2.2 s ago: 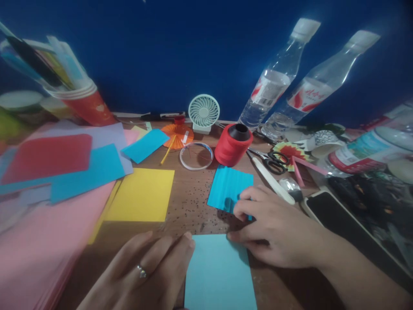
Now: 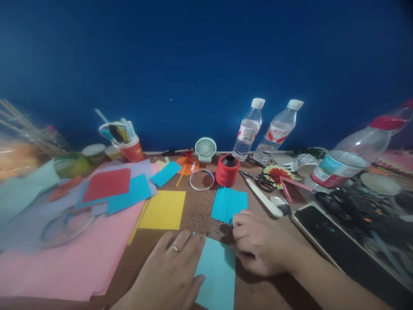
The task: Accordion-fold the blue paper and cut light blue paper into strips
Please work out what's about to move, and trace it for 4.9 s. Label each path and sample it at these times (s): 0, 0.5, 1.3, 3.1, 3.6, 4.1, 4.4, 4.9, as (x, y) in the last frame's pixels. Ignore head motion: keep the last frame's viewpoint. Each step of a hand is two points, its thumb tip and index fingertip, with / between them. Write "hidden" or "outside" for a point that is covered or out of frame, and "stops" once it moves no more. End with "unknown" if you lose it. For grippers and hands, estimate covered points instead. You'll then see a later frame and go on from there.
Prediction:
light blue paper sheet: (216, 274) (209, 276) (208, 278) (204, 282) (205, 282) (206, 283) (208, 282) (209, 281)
left hand: (204, 271)/(205, 243) (192, 249)/(190, 251) (196, 243)/(197, 251) (168, 269)/(171, 277) (168, 263)/(187, 264) unknown
right hand: (241, 250)/(250, 256) (221, 248)/(219, 251) (223, 247)/(219, 252) (214, 267)/(206, 258) (213, 264)/(205, 259) (213, 261)/(206, 258) (220, 257)/(215, 258) (230, 255)/(226, 256)

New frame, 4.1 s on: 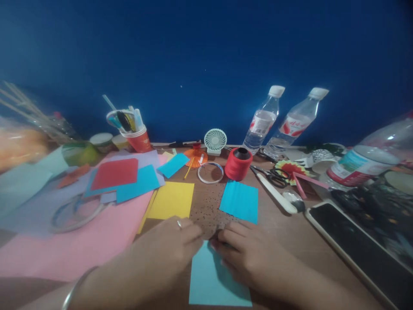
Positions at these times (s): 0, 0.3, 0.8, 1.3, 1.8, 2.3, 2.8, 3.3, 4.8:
light blue paper sheet: (216, 275) (220, 274) (220, 273) (219, 271) (215, 266) (214, 262) (217, 264) (217, 263) (214, 270)
right hand: (223, 254)/(215, 250) (231, 249)/(226, 250) (242, 248)/(237, 249) (237, 252)/(243, 248) (228, 248)/(231, 242) (232, 227)/(225, 230) (224, 240)/(218, 228) (231, 224)/(221, 219) (217, 245)/(213, 248)

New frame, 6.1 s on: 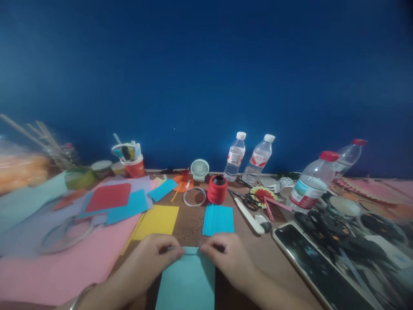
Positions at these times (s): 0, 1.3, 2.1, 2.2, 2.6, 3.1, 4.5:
light blue paper sheet: (188, 281) (188, 269) (180, 254) (180, 253) (179, 247) (176, 240) (176, 243)
small white-handled knife: (248, 215) (234, 223) (209, 217) (209, 217) (209, 216) (201, 241) (201, 248)
yellow paper square: (156, 221) (156, 221) (156, 221) (156, 221) (156, 221) (156, 221) (163, 216)
left hand: (184, 250)/(176, 266) (180, 278)/(201, 254) (170, 272)/(196, 250) (172, 271)/(197, 249) (176, 253)/(191, 230) (168, 240)/(180, 222) (162, 253)/(189, 232)
right hand: (205, 241)/(206, 252) (253, 240)/(239, 225) (223, 228)/(213, 218) (224, 229)/(214, 220) (221, 227)/(211, 218) (219, 245)/(204, 238) (219, 256)/(204, 249)

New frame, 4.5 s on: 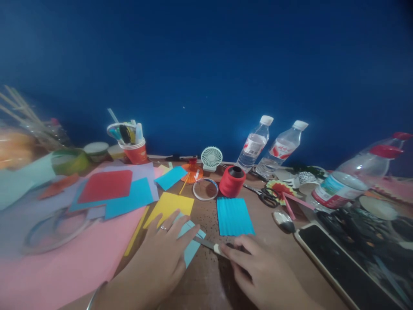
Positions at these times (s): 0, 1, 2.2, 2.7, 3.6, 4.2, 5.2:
light blue paper sheet: (187, 241) (190, 259) (185, 257) (189, 254) (190, 255) (190, 253) (190, 251)
small white-handled knife: (217, 249) (225, 259) (224, 259) (225, 259) (226, 257) (228, 257) (226, 254)
yellow paper square: (170, 209) (180, 213) (164, 199) (163, 203) stops
left hand: (171, 252)/(201, 229) (188, 252)/(203, 226) (181, 237)/(179, 208) (191, 267)/(208, 240) (194, 264)/(212, 249) (191, 270)/(214, 249) (190, 270)/(214, 251)
right hand: (238, 258)/(219, 249) (238, 265)/(227, 265) (237, 263)/(227, 263) (237, 265)/(227, 264) (239, 261)/(231, 265) (242, 261)/(231, 264) (239, 260)/(233, 261)

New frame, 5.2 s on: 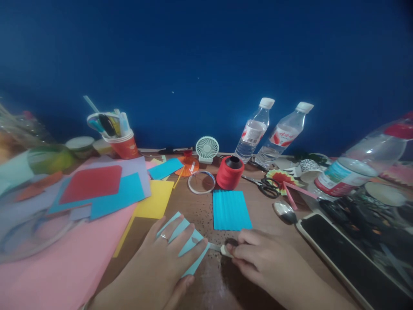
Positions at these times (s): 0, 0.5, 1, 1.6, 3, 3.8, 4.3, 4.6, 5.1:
small white-handled knife: (224, 250) (220, 246) (223, 249) (223, 246) (217, 240) (217, 239) (213, 236) (208, 232) (201, 228)
left hand: (185, 270)/(211, 249) (187, 276)/(211, 248) (187, 271)/(204, 238) (185, 256)/(196, 231) (186, 268)/(202, 237) (184, 252)/(192, 230) (180, 242)/(191, 225) (184, 245)/(192, 225) (182, 244)/(190, 222)
right hand: (237, 255)/(231, 257) (233, 250)/(231, 257) (237, 253)/(232, 257) (236, 251)/(232, 254) (227, 244)/(227, 251) (228, 242)/(229, 249) (223, 240)/(221, 245) (218, 237)/(218, 242) (207, 231)/(210, 236)

